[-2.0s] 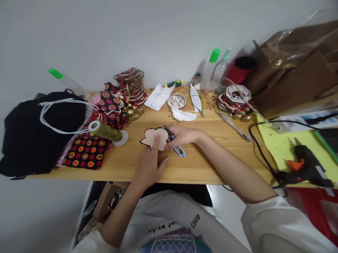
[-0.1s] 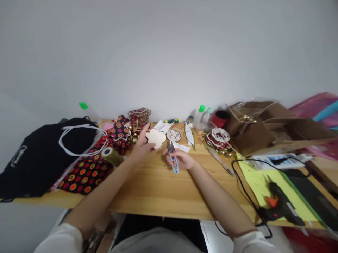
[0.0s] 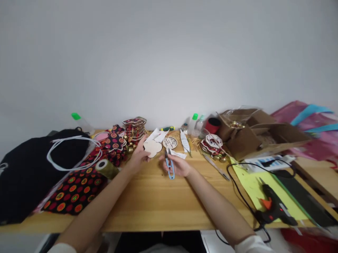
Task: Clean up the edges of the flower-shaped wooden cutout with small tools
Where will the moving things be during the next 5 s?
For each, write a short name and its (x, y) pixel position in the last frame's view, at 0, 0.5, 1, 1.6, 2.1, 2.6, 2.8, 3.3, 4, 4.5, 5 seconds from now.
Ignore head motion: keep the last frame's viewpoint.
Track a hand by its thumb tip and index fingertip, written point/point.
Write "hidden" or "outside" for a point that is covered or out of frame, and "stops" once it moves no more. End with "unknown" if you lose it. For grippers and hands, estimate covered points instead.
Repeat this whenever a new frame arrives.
flower-shaped wooden cutout: (153, 148) (153, 164) (153, 159) stops
blue-handled thread snips: (170, 164) (167, 167) (169, 174) (169, 179) (171, 172) stops
left hand: (151, 153)/(146, 135) (153, 167)/(160, 154) (152, 160)/(157, 153) (153, 159)/(157, 153) stops
right hand: (167, 155)/(163, 163) (160, 167)/(167, 171) (165, 161)/(167, 183) (165, 181)/(164, 187) (168, 180)/(165, 182) (166, 175)/(167, 183) (166, 177)/(167, 183) (165, 177)/(166, 182) stops

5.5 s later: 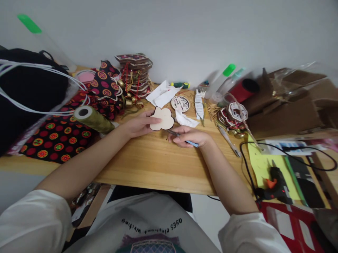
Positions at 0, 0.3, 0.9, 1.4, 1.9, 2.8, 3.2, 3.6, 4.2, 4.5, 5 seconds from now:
right hand: (174, 142)/(169, 143) (175, 141)/(164, 138) (175, 140)/(166, 140) stops

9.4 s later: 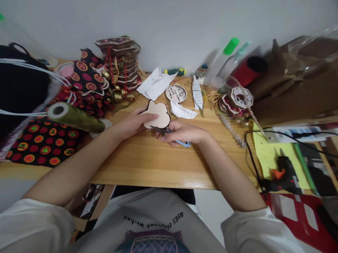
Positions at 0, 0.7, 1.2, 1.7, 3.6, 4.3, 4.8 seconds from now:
flower-shaped wooden cutout: (157, 115) (155, 111) (151, 106) (152, 108) (146, 115) (147, 112) (153, 118)
blue-handled thread snips: (173, 138) (176, 133) (180, 125) (179, 127) (178, 112) stops
left hand: (159, 117)/(160, 111) (156, 111)/(159, 108) (151, 107)/(153, 109) (152, 109)/(156, 106) (142, 121)/(159, 103) (148, 105)/(156, 102) (156, 103)/(161, 111)
right hand: (163, 142)/(159, 141) (166, 137)/(161, 136) (175, 126)/(165, 130) (173, 132)/(166, 131) (169, 108)/(168, 106) (171, 104)/(167, 112) (173, 101)/(171, 110)

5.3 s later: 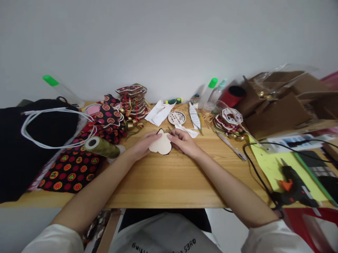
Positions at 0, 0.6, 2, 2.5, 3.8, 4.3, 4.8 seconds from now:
flower-shaped wooden cutout: (161, 143) (164, 143) (166, 145) (163, 138) (161, 135) (162, 135) (166, 143)
blue-handled thread snips: (175, 137) (179, 137) (175, 141) (183, 139) (182, 138) (182, 138) (177, 136)
left hand: (164, 134)/(165, 137) (164, 141)/(167, 138) (167, 145)/(166, 140) (166, 138)/(164, 133) (162, 133)/(163, 131) (163, 135)/(163, 132) (170, 144)/(169, 140)
right hand: (167, 135)/(175, 139) (171, 131)/(176, 136) (169, 142)/(168, 142) (178, 124)/(176, 132) (172, 133)/(174, 135) (172, 131)/(177, 136) (168, 131)/(171, 140)

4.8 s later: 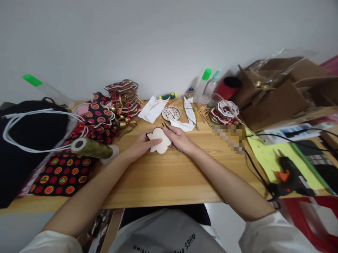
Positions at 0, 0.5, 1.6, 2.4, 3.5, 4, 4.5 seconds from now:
left hand: (163, 141)/(163, 137) (160, 135)/(160, 132) (161, 137)/(160, 133) (161, 138)/(161, 136) (161, 137)/(160, 135) (161, 140)/(160, 138) (162, 140)/(162, 138)

